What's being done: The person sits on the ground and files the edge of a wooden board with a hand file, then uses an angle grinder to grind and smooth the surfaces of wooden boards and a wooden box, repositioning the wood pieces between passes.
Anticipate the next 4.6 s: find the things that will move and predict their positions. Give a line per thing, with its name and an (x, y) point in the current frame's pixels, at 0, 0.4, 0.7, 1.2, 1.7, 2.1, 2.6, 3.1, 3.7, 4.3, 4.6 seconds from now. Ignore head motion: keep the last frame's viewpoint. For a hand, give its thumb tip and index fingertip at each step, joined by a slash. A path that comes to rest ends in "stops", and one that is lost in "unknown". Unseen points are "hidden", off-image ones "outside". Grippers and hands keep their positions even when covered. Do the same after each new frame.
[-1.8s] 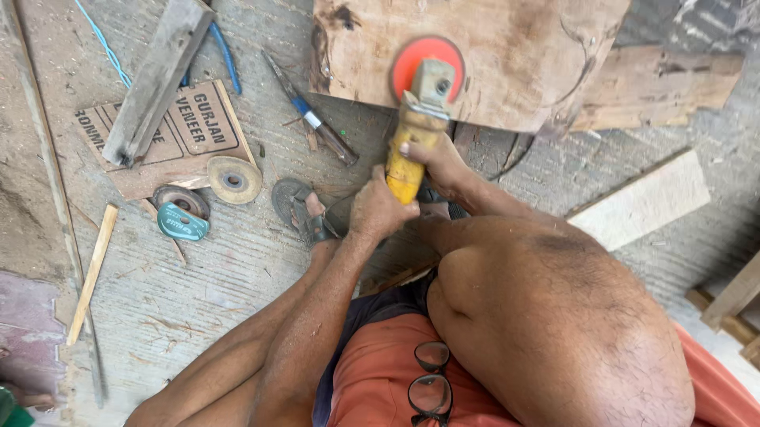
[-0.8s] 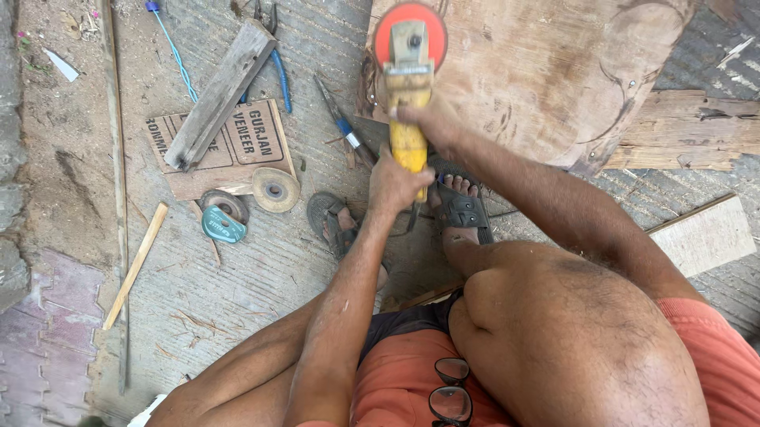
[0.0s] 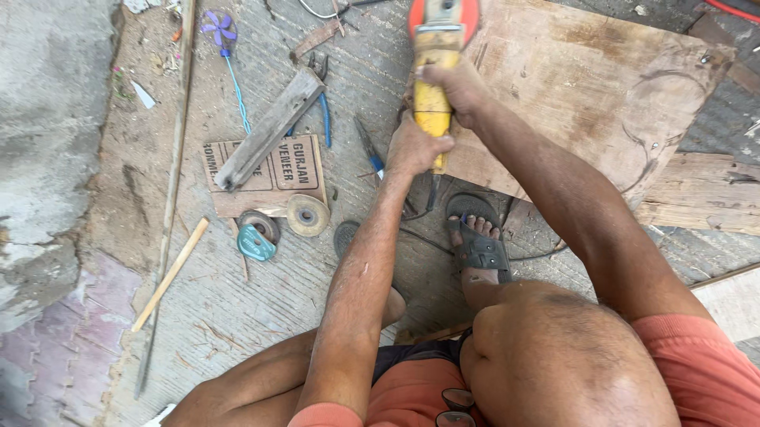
yellow angle grinder with orange disc: (436, 69) (408, 153) (375, 168) (330, 189) (297, 187) (313, 201) (387, 183) (452, 170) (471, 167) (485, 127) (501, 114)
open plywood box: (572, 107) (572, 107) (572, 107) (555, 112) (568, 61) (511, 69) (507, 92) stops
left hand: (453, 143)/(420, 117) (445, 201)/(412, 171) (409, 207)/(392, 180) (363, 216)/(353, 201) (337, 212)/(320, 194) (345, 223)/(327, 202) (415, 229)/(385, 202) (459, 222)/(429, 179) (477, 218)/(443, 169) (494, 185)/(454, 137) (510, 175)/(470, 122)
right hand: (424, 80)/(422, 67) (394, 171)/(413, 127) (480, 148)/(485, 132) (552, 55)/(587, 20) (534, 98)/(549, 96) (492, 155)/(489, 148) (437, 221)/(431, 198) (438, 175)/(443, 162) (456, 172)/(460, 159) (468, 133)/(472, 120) (486, 118)/(489, 108)

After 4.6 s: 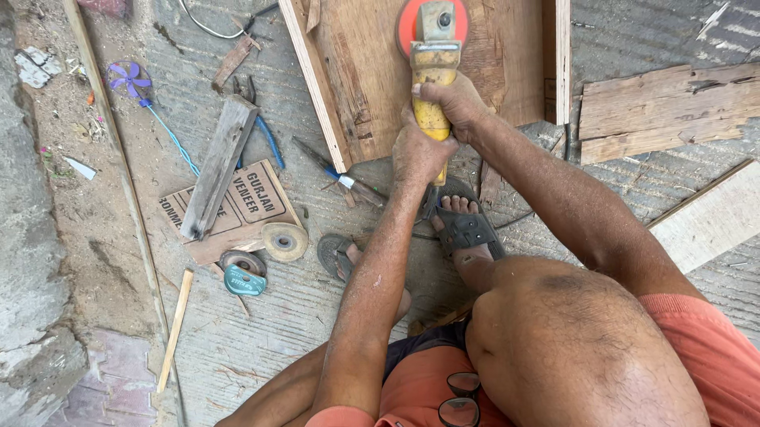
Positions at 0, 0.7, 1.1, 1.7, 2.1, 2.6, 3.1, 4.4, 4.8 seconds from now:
yellow angle grinder with orange disc: (432, 82) (434, 52) (444, 32) (471, 8) (480, 3) (445, 19) (447, 36) (415, 69) (444, 35)
left hand: (459, 141)/(406, 99) (463, 110)/(410, 72) (474, 91)/(415, 53) (491, 72)/(440, 31) (495, 70)/(442, 17) (472, 81)/(416, 45) (472, 99)/(417, 61) (448, 127)/(393, 92) (472, 100)/(408, 62)
right hand: (418, 91)/(420, 79) (421, 56)/(423, 50) (427, 36)/(428, 30) outside outside (425, 13)/(426, 11) (429, 39)/(430, 29) (402, 74)/(403, 62) (423, 40)/(423, 33)

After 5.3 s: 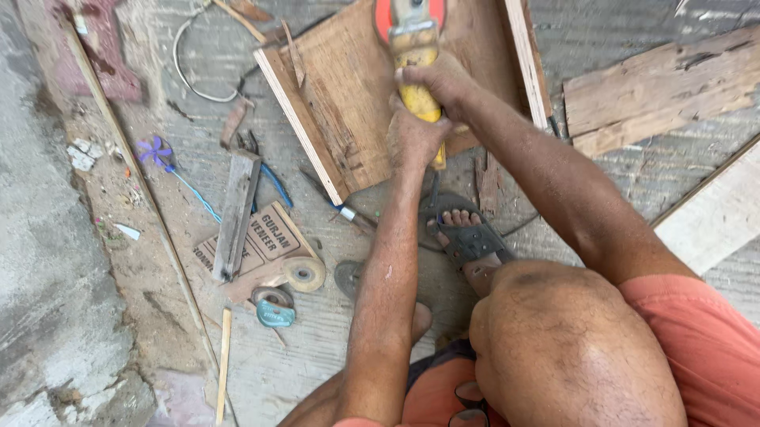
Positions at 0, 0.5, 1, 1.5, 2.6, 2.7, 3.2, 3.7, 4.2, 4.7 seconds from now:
yellow angle grinder with orange disc: (416, 69) (427, 63) (356, 98) (339, 90) (384, 166) (388, 172) (395, 126) (389, 153) (405, 170) (408, 182)
left hand: (451, 120)/(397, 98) (466, 113)/(426, 98) (400, 132)/(354, 128) (386, 124)/(341, 120) (428, 196)/(385, 191) (432, 203)/(384, 195) (436, 166)/(387, 152) (432, 187)/(385, 177) (440, 208)/(400, 195) (445, 225)/(401, 206)
right hand: (396, 76)/(398, 65) (409, 68)/(409, 60) (343, 111)/(346, 98) (326, 103)/(330, 92) (372, 181)/(370, 163) (376, 188)/(376, 170) (379, 139)/(381, 125) (373, 165)/(372, 149) (390, 183)/(389, 167) (395, 199)/(393, 180)

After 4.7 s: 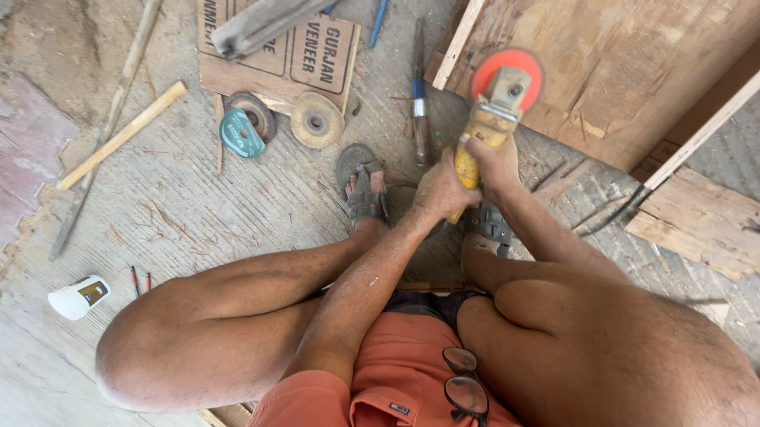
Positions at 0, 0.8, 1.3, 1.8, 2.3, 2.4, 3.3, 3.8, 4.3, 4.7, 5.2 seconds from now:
yellow angle grinder with orange disc: (484, 136) (482, 108) (528, 52) (480, 134) (497, 127) (495, 139) (524, 171) (541, 176) (465, 145) (489, 161) (471, 157)
left hand: (479, 199)/(450, 150) (484, 169)/(451, 128) (520, 125)/(488, 82) (480, 194)/(448, 145) (489, 186)/(462, 136) (486, 194)/(462, 139) (493, 216)/(490, 156) (504, 216)/(503, 159) (458, 201)/(436, 146) (473, 209)/(456, 153) (463, 210)/(441, 157)
right hand: (463, 140)/(473, 122) (463, 109)/(472, 95) (506, 53)/(511, 42) (462, 137)/(471, 118) (482, 127)/(490, 109) (483, 138)/(492, 122) (512, 168)/(517, 156) (529, 173)/(531, 161) (450, 151)/(459, 131) (474, 161)/(479, 147) (457, 161)/(465, 143)

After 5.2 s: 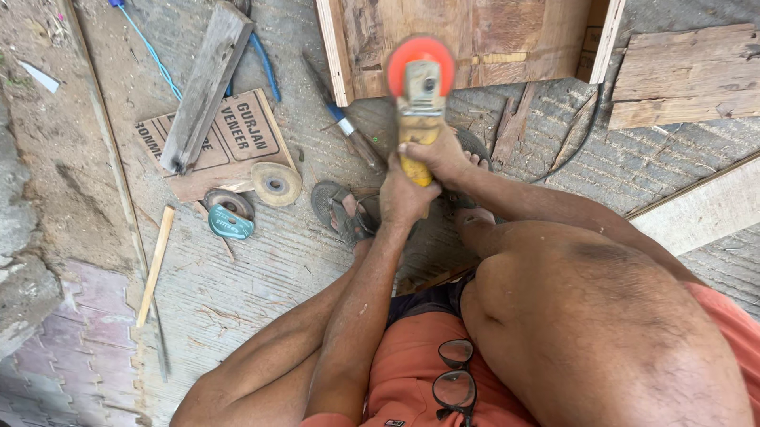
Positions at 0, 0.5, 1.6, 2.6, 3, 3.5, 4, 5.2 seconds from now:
yellow angle grinder with orange disc: (418, 135) (437, 133) (454, 131) (448, 135) (404, 140) (402, 138) (410, 130) (412, 142)
left hand: (440, 186)/(396, 149) (448, 184)/(406, 142) (460, 184)/(424, 139) (457, 187)/(418, 145) (432, 186)/(387, 154) (432, 184)/(387, 154) (438, 180)/(392, 148) (440, 190)/(395, 160)
right hand: (405, 148)/(405, 126) (421, 143)/(424, 122) (437, 139)/(440, 120) (430, 143)/(434, 121) (388, 153)/(392, 131) (384, 152)/(391, 129) (392, 144)/(399, 123) (392, 157)/(396, 138)

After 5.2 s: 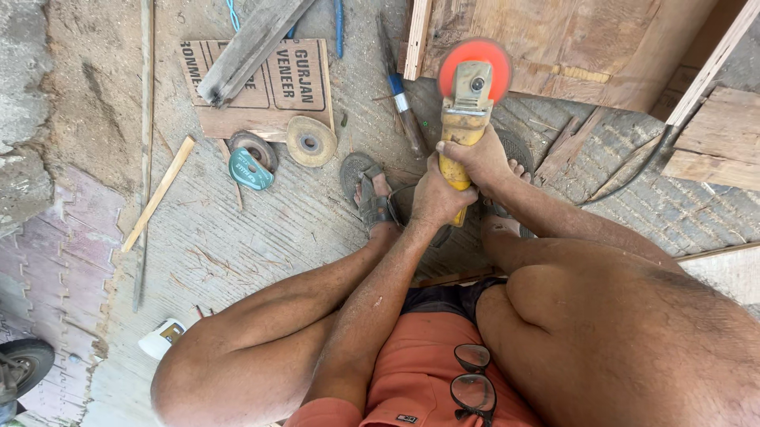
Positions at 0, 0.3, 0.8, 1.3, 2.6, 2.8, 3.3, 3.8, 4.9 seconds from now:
yellow angle grinder with orange disc: (461, 138) (447, 134) (463, 131) (493, 138) (528, 139) (536, 138) (533, 140) (514, 138) (553, 65)
left hand: (474, 193)/(435, 152) (468, 190)/(429, 152) (476, 186)/(438, 145) (485, 193)/(456, 140) (505, 190)/(489, 131) (511, 190)/(498, 129) (509, 193)/(495, 131) (497, 191)/(479, 131) (539, 134)/(510, 68)
right hand: (438, 147)/(446, 129) (430, 144)/(440, 126) (445, 138)/(453, 119) (475, 144)/(483, 124) (513, 139)/(518, 124) (523, 138)/(527, 122) (522, 140)/(525, 125) (503, 140)/(504, 124) (536, 63)/(539, 49)

